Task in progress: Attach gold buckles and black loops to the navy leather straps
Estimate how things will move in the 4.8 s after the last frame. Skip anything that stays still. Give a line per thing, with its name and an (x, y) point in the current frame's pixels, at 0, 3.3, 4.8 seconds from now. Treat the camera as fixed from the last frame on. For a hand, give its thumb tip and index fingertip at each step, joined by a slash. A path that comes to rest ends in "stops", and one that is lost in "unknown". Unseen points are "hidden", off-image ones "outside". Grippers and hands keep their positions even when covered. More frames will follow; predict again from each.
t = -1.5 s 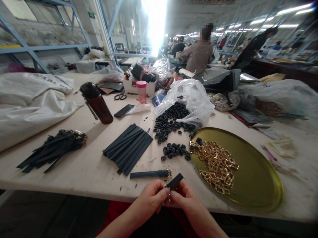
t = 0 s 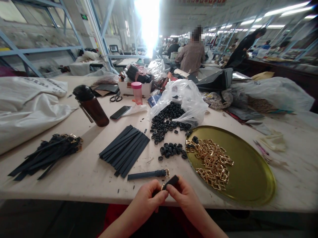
navy leather strap: (170, 183) (160, 178) (164, 185)
left hand: (168, 192)/(162, 199) (165, 181)/(163, 187) (165, 186)/(162, 194)
right hand: (166, 186)/(169, 190) (200, 147)/(201, 143) (169, 182)/(164, 176)

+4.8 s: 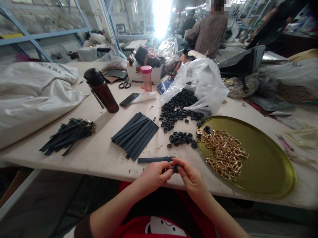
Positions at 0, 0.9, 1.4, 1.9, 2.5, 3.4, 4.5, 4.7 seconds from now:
navy leather strap: (172, 169) (168, 167) (167, 171) (170, 171) (174, 176) (163, 164) (177, 163) (177, 163)
gold buckle: hidden (167, 166) (174, 171) (179, 173) (184, 176) (183, 161) hidden hidden
black loop: (176, 169) (174, 164) hidden hidden hidden (181, 162) stops
left hand: (173, 170)/(171, 177) (167, 171)/(170, 162) (169, 171)/(165, 170) (172, 176)/(172, 173) (176, 180)/(175, 175) (147, 137)/(148, 138) (173, 157)/(168, 159) (172, 164)/(169, 162)
right hand: (178, 167)/(172, 161) (173, 167)/(171, 168) (175, 168)/(171, 170) (176, 166)/(179, 170) (176, 171)/(176, 172) (179, 161)/(180, 158) (196, 148)/(195, 148) (195, 147)/(193, 148)

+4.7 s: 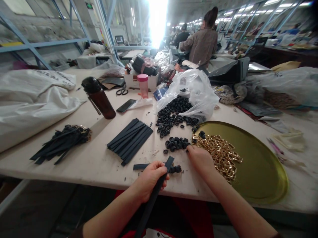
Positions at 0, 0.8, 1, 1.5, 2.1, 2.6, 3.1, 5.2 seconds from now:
navy leather strap: (156, 190) (170, 168) (170, 172) (175, 181) (172, 171) (171, 157) (172, 166) (163, 167)
gold buckle: hidden hidden hidden hidden hidden (184, 162) (178, 171) hidden
black loop: (188, 149) (178, 163) (177, 167) (179, 177) hidden hidden hidden hidden
left hand: (168, 170)/(165, 169) (174, 168)/(173, 175) (172, 172)/(172, 179) (173, 186)/(177, 177) (167, 177)/(168, 183) (177, 161)/(176, 162) (180, 171)/(176, 176) (170, 173)/(168, 175)
right hand: (191, 153)/(189, 153) (181, 165)/(182, 166) (181, 167)/(183, 171) (176, 180)/(177, 178) (208, 145)/(212, 147) (188, 161)/(188, 168) (178, 170)/(177, 181) unknown

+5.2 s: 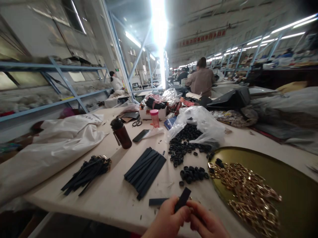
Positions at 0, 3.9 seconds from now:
navy leather strap: (182, 200) (194, 209)
left hand: (189, 207)/(188, 211) (190, 214)/(190, 224)

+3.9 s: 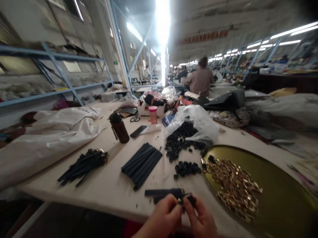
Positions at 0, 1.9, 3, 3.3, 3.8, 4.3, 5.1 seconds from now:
navy leather strap: (186, 200) (159, 183) (179, 205) (181, 207) (177, 214) (184, 228) (181, 232)
gold buckle: (181, 200) hidden (178, 206) (179, 208) (188, 212) (199, 230) hidden
black loop: hidden (170, 177) (185, 204) (184, 209) hidden hidden (185, 233)
left hand: (182, 205)/(181, 213) (163, 185)/(162, 190) (178, 212)/(183, 205) (179, 210)/(177, 204) (180, 220)/(180, 217) (188, 237)/(190, 224) outside
right hand: (184, 203)/(183, 207) (171, 178)/(172, 183) (187, 200)/(186, 202) (191, 201)/(184, 207) (185, 212)/(191, 220) (188, 227)/(188, 231) (189, 225)/(188, 232)

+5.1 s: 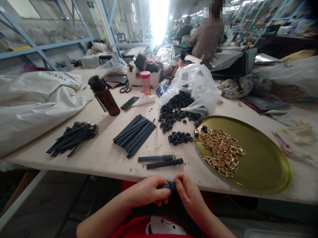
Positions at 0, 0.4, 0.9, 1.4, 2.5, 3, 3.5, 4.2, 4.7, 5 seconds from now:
navy leather strap with gold buckle: (156, 158) (156, 158) (156, 158) (156, 158) (129, 141) (84, 134) (88, 141) stops
navy leather strap: (163, 164) (163, 164) (163, 164) (163, 164) (131, 145) (85, 135) (90, 142) stops
navy leather strap: (169, 187) (172, 190) (172, 189) (171, 188) (131, 143) (85, 135) (89, 140) stops
navy leather strap: hidden hidden hidden hidden hidden hidden (127, 128) (164, 163) (168, 169) (170, 156)
black loop: hidden hidden hidden hidden hidden hidden hidden (183, 138) (185, 148) (175, 150)
left hand: (170, 194)/(168, 199) (173, 194)/(170, 203) (172, 194)/(171, 205) (172, 193)/(174, 202) (118, 149)/(123, 140) (89, 135)/(95, 132) (130, 127)/(130, 127) (168, 163)/(170, 161) (174, 161)/(177, 163) (170, 160)/(172, 166)
right hand: (176, 181)/(175, 185) (176, 186)/(175, 191) (177, 188)/(172, 186) (174, 189)/(169, 184) unknown

